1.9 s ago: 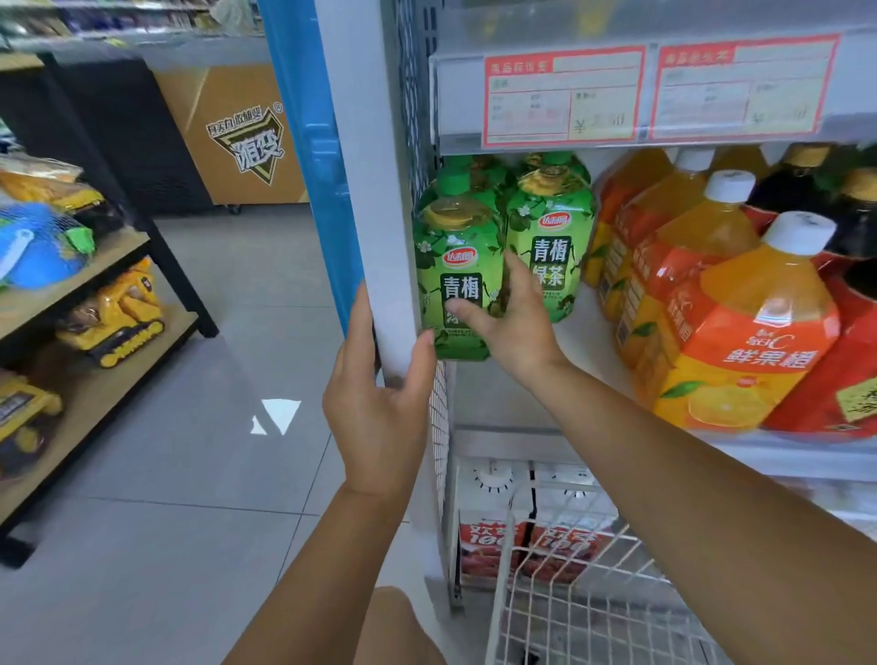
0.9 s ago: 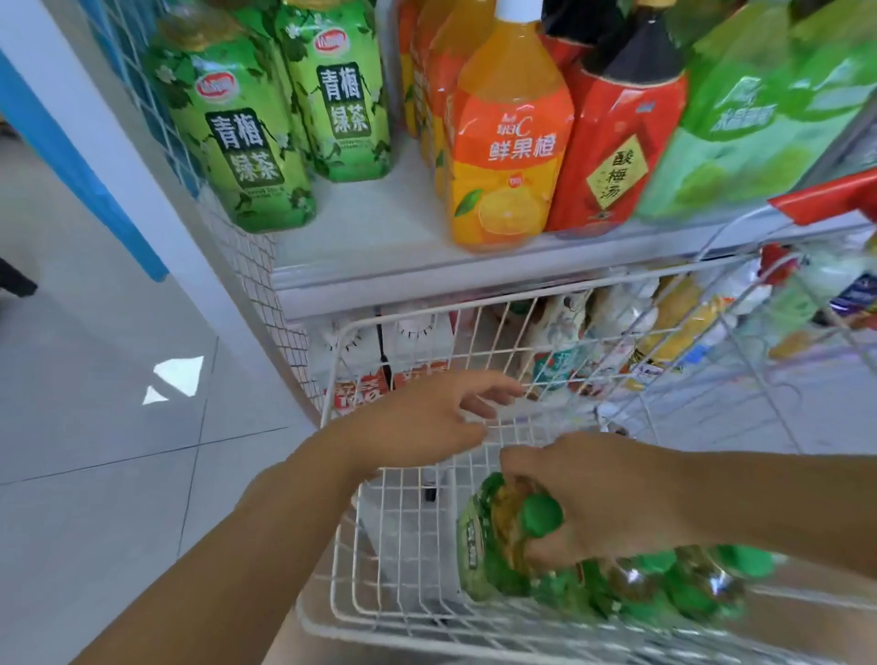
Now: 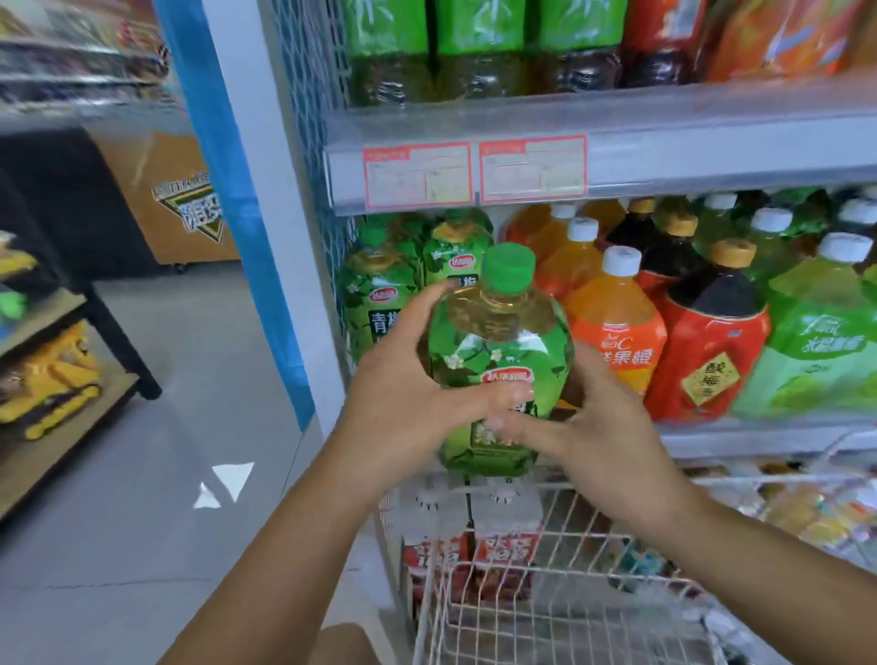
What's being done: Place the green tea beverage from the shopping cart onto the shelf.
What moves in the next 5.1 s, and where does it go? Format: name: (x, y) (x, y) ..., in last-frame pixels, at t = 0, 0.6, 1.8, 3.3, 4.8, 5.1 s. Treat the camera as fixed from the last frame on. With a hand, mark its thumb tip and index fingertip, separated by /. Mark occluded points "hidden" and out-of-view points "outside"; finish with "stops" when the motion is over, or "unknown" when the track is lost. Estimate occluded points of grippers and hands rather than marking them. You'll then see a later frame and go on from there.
green plum tea bottle: (499, 367) (467, 309) (464, 301) stops
green plum tea bottle: hidden hidden outside (393, 346) stops
green plum tea bottle: outside outside outside hidden outside (688, 625)
left hand: (541, 391)/(481, 280) (341, 341)/(284, 291) (654, 664)/(687, 633) (345, 372)/(309, 316) outside/(741, 614) outside/(679, 542)
right hand: (488, 429)/(510, 335) (461, 330)/(503, 294) outside (386, 378)/(421, 313) outside (727, 620)/(691, 501)

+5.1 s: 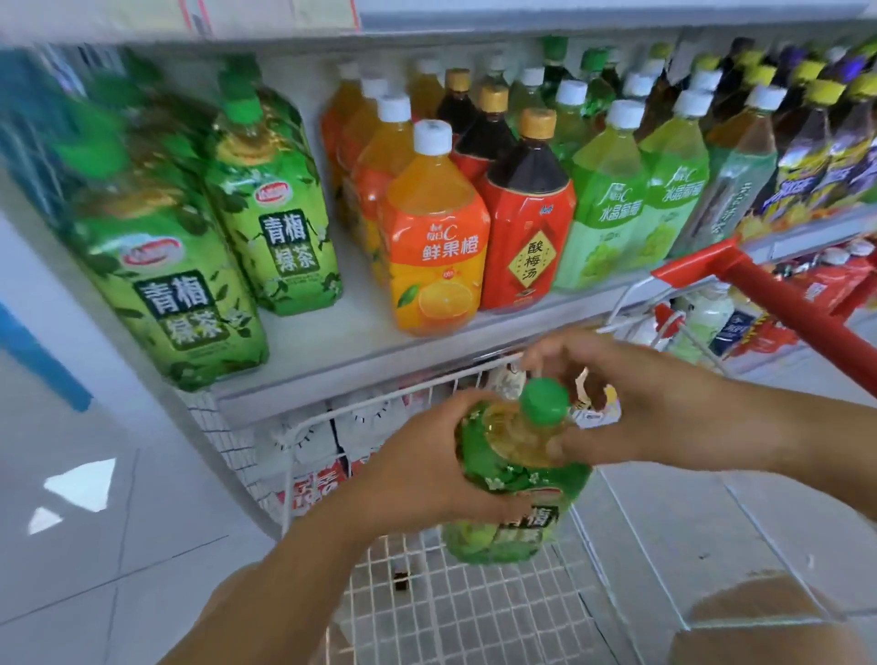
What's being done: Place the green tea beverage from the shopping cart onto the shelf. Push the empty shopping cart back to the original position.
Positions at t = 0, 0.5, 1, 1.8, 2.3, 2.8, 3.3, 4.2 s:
green plum tea bottle: (518, 480) (312, 279) (293, 254) (294, 250) (303, 250) stops
white wire shopping cart with red handle: (507, 548) (507, 548) (507, 548) (507, 548) (507, 548) (507, 548) (548, 510) outside
left hand: (524, 513)/(515, 411) (266, 299)/(177, 174) (103, 308)/outside (84, 314)/(25, 299) outside outside outside outside
right hand: (548, 465)/(516, 372) (318, 350)/(333, 233) (286, 292)/(331, 210) (297, 298)/(342, 255) outside/(778, 392) outside (859, 335)/(760, 334) outside/(787, 601)

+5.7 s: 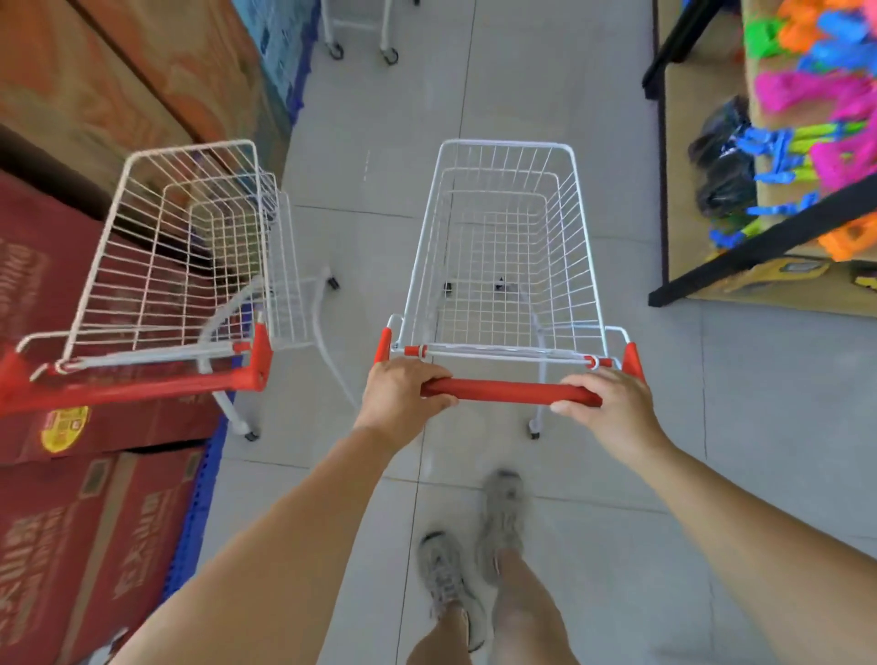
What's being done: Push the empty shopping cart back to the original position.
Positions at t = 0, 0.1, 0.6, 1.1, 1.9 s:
white wire shopping cart with red handle: (504, 261) (492, 216) (415, 30) outside outside
left hand: (451, 398)/(451, 386) (443, 347)/(443, 336) (381, 146)/(376, 141) (290, 49)/(284, 42) (199, 72)/(198, 61)
right hand: (551, 400)/(558, 387) (539, 348)/(546, 337) (467, 143)/(478, 136) (369, 44)/(375, 40) (284, 58)/(292, 55)

